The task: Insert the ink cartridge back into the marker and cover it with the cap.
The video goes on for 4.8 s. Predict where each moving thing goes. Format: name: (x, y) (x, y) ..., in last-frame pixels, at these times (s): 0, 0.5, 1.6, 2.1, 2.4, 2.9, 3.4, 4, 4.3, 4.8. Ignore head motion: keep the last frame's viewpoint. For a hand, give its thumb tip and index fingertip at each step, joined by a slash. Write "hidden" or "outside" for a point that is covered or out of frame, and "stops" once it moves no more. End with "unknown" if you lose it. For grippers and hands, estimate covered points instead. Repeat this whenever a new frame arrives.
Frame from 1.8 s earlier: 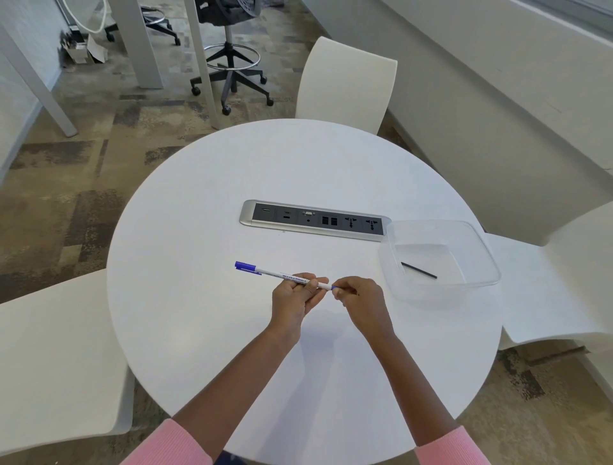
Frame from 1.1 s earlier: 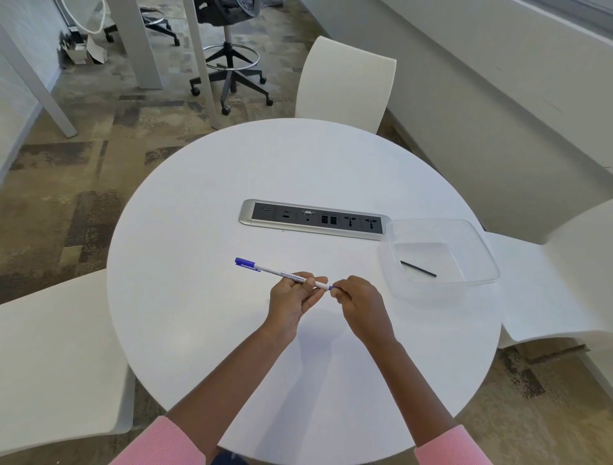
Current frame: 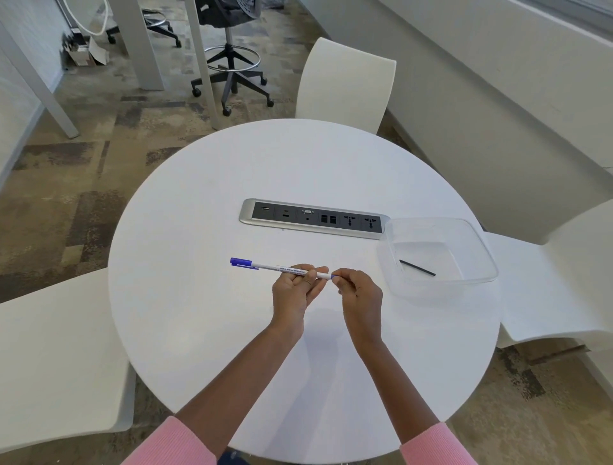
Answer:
right hand: (338, 278)/(331, 275) (335, 286)/(330, 279) (335, 284)/(325, 283) (331, 281)/(333, 283) (334, 278)/(334, 287) (334, 272)/(325, 285) (324, 280)/(333, 287) (324, 274)/(325, 295) (325, 289)/(326, 282) (332, 277)/(337, 290)

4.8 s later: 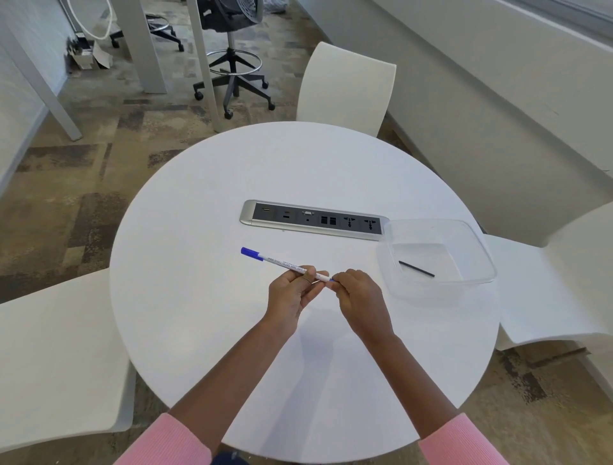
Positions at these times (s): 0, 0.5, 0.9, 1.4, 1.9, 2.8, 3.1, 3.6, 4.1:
white marker with blue cap: (289, 267) (290, 264) (290, 266) (290, 260) (304, 272) (301, 269) (300, 267) (310, 274) (313, 280)
left hand: (315, 268)/(317, 268) (317, 268)/(320, 269) (317, 270)/(320, 269) (316, 267)/(320, 269) (313, 290)/(320, 292) (307, 313)/(306, 262) (304, 311)/(302, 290) (287, 280)/(288, 276) (278, 284)/(270, 258)
right hand: (331, 276)/(336, 290) (339, 277)/(328, 294) (333, 282)/(337, 291) (327, 286)/(323, 300) (316, 265)/(310, 269) (304, 265)/(297, 265) (300, 261)/(297, 267) (309, 265)/(313, 261) (315, 274)/(317, 271)

